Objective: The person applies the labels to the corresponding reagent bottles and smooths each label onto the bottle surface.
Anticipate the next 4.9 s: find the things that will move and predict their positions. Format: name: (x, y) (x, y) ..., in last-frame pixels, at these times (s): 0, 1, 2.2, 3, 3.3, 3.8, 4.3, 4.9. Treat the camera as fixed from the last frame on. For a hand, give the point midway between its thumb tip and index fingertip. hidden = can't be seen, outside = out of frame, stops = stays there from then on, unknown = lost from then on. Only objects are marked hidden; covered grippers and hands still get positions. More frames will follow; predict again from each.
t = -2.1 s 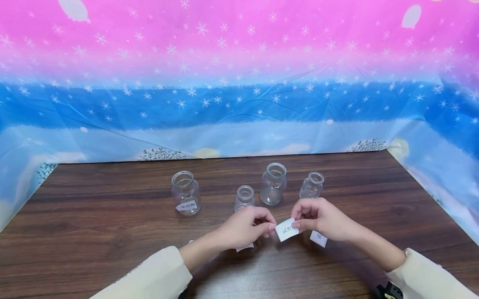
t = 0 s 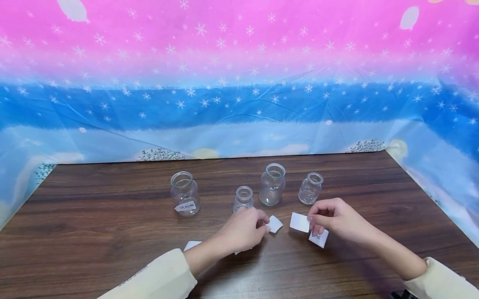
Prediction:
white handwritten label: (299, 223) (289, 217) (278, 198) (278, 197) (277, 198) (278, 202) stops
left hand: (264, 221) (276, 216) (263, 196) (262, 184) (263, 186) (266, 187) (268, 187) (268, 193)
right hand: (300, 218) (287, 213) (278, 196) (277, 194) (278, 196) (280, 192) stops

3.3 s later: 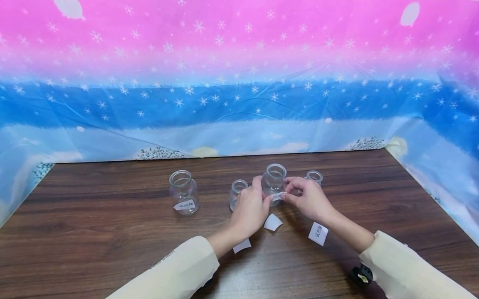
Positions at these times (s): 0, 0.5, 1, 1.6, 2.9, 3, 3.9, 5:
white handwritten label: (276, 197) (278, 201) (278, 201) (280, 202) (282, 203) (282, 204) (283, 204) (281, 199)
large clear glass bottle: (273, 184) (277, 188) (278, 189) (279, 189) (281, 191) (281, 191) (282, 192) (279, 187)
left hand: (262, 185) (265, 186) (267, 185) (267, 192) (268, 197) (269, 196) (268, 196) (265, 187)
right hand: (278, 194) (279, 191) (277, 190) (278, 190) (280, 191) (280, 191) (282, 194) (283, 185)

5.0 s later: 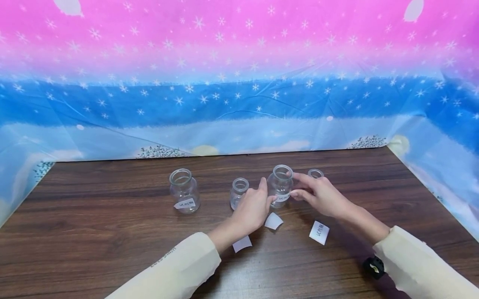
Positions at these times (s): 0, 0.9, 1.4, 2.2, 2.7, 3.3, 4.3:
left hand: (265, 186) (306, 231) (310, 234) (307, 229) (304, 228) (304, 229) (307, 220)
right hand: (284, 184) (313, 227) (312, 226) (312, 226) (314, 226) (315, 227) (319, 223)

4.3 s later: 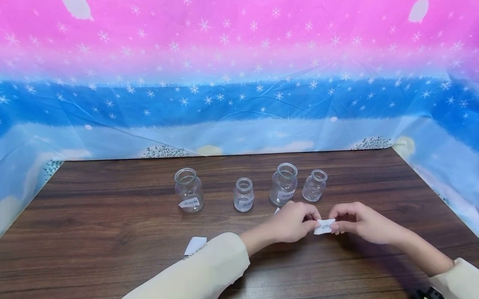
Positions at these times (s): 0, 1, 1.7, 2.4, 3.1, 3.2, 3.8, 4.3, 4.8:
white handwritten label: (325, 226) (322, 224) (333, 229) (338, 213) (327, 212) (328, 212) (324, 202) (324, 200) (326, 198)
left hand: (310, 220) (310, 218) (307, 220) (311, 210) (313, 208) (314, 207) (307, 196) stops
right hand: (322, 223) (320, 222) (326, 223) (337, 211) (322, 207) (323, 208) (320, 201) (320, 198) (320, 196)

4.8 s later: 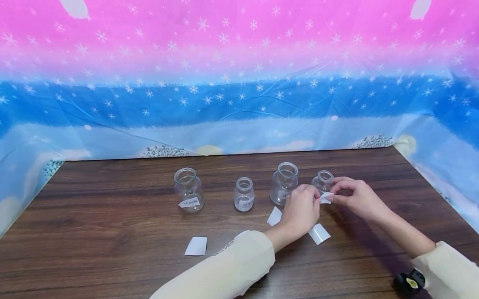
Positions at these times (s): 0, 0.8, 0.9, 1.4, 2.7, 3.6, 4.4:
small clear glass bottle: (322, 187) (325, 190) (325, 190) (325, 191) (328, 195) stops

